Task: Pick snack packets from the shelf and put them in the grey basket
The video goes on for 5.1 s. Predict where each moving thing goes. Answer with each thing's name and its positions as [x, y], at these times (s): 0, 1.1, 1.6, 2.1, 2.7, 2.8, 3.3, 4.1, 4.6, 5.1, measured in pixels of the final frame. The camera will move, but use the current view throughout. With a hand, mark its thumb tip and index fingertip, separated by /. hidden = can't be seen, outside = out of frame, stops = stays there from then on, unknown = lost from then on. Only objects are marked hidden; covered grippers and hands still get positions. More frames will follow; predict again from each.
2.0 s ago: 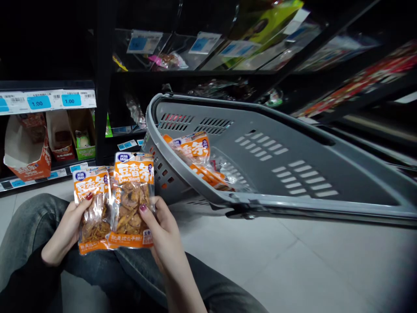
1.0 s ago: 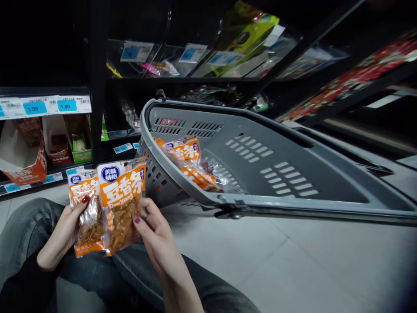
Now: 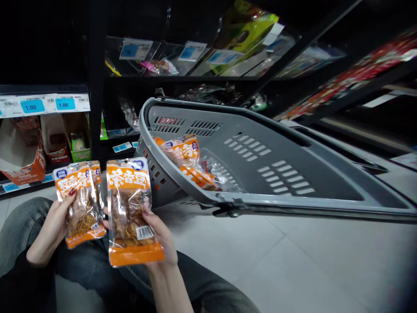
orange snack packet: hidden [142, 198] [112, 205] hidden hidden hidden hidden hidden hidden hidden
orange snack packet: [78, 205] [72, 210] [90, 214] [96, 213] [125, 204] [126, 204] [167, 229] [175, 235] [139, 218] [120, 203]
orange snack packet: [95, 187] [92, 203] hidden hidden [91, 207] [91, 207] [94, 207] [95, 208] [94, 205] [90, 206]
left hand: [81, 194]/[83, 191] [70, 193]/[81, 190] [87, 203]/[89, 200] [92, 204]/[94, 211] [95, 206]/[96, 198] [95, 206]/[97, 199] [96, 206]/[97, 198] [96, 208]/[98, 200] [94, 209]/[89, 185] [90, 209]/[91, 197]

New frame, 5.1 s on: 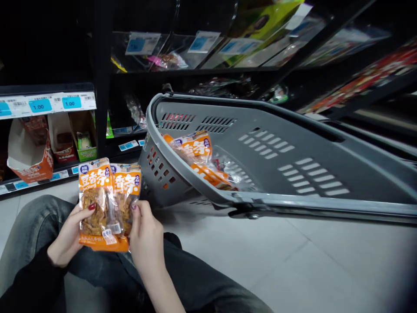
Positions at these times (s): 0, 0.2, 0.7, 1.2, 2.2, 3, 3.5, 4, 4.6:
orange snack packet: hidden hidden hidden hidden [92, 211] [96, 216] [95, 215] [97, 215] [104, 208]
orange snack packet: [127, 202] [126, 205] hidden hidden [127, 205] [255, 109] [184, 146] [179, 151] [179, 149]
orange snack packet: [96, 204] [103, 212] [101, 201] [102, 210] hidden hidden hidden hidden [86, 196]
left hand: [97, 207]/[97, 196] [102, 214]/[101, 198] [105, 210]/[102, 195] [97, 201]/[101, 196] [98, 199]/[95, 190] [103, 205]/[98, 193] [100, 201]/[98, 191] [99, 200]/[98, 191] [88, 194]/[96, 185]
right hand: [136, 205]/[129, 212] [128, 205]/[123, 216] [87, 234]/[101, 206] [104, 236]/[108, 202] [137, 211]/[133, 194] [247, 132]/[247, 115] [208, 163]/[203, 169] [181, 144]/[185, 145] [112, 201]/[116, 207]

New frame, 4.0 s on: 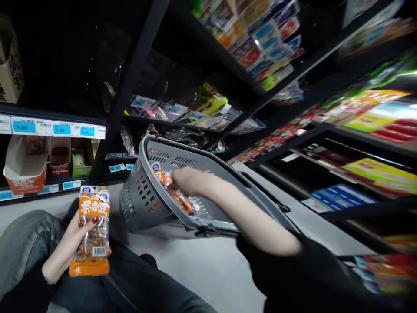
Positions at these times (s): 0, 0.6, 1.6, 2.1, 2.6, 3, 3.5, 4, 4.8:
orange snack packet: [93, 230] [102, 224] [137, 229] [126, 227] [128, 223] [130, 238] [138, 227] [129, 220] [169, 182]
orange snack packet: hidden [84, 212] [95, 221] [91, 218] [92, 219] [93, 219] [98, 225] [85, 213] [90, 220]
left hand: [97, 216]/[94, 208] [89, 210]/[93, 201] [95, 214]/[94, 204] [92, 211]/[91, 202] [92, 211]/[91, 201] [93, 211]/[92, 203] [100, 219]/[99, 208] [87, 209]/[86, 199] [92, 213]/[90, 204]
right hand: [168, 177]/[171, 178] [110, 218]/[112, 224] [156, 214]/[120, 207] [136, 224]/[119, 213] [136, 223]/[128, 214] [136, 221]/[124, 211] [149, 210]/[127, 212] [133, 226]/[124, 217] [174, 196]/[171, 192]

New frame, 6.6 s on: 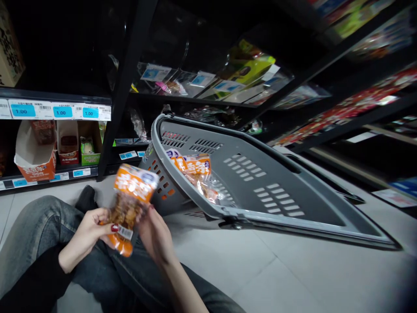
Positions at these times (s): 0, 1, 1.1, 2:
orange snack packet: [129, 207] [123, 199] [124, 199] [126, 205]
left hand: [120, 226]/[113, 223] [116, 223]/[107, 220] [116, 223]/[109, 218] [114, 222]/[120, 206]
right hand: [152, 206]/[128, 202] [132, 211]/[128, 212] [132, 210]/[128, 212] [135, 211]/[141, 206]

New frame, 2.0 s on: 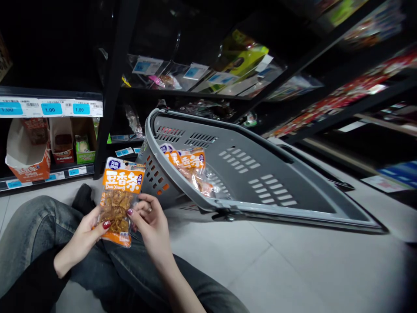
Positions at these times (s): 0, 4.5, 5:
orange snack packet: [120, 202] [174, 153] [174, 153]
right hand: [129, 208]/[135, 202] [85, 191]/[76, 191] unknown

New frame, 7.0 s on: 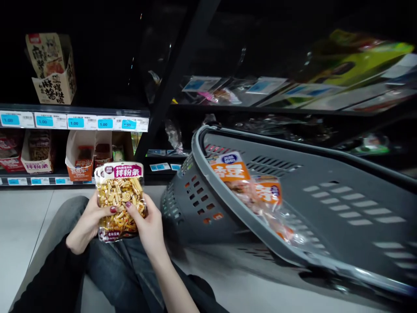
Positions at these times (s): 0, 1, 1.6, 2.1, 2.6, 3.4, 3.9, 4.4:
purple and white noodle snack packet: [121, 201] [149, 193] [153, 194] [119, 204] [154, 192] [172, 208] [174, 204] [178, 202]
purple and white noodle snack packet: [99, 187] [110, 201] [111, 205] [108, 201] [115, 200] [108, 205] stops
left hand: [119, 206]/[110, 182] [113, 201]/[106, 181] [117, 203]/[111, 183] [115, 204]/[110, 186] [113, 200]/[105, 182] [102, 208]/[111, 189] stops
right hand: [127, 201]/[129, 191] [150, 200]/[150, 191] [158, 204]/[159, 194] [124, 207]/[125, 193] [161, 202]/[156, 190] [192, 217]/[186, 199] [192, 209]/[186, 193] [196, 208]/[193, 193]

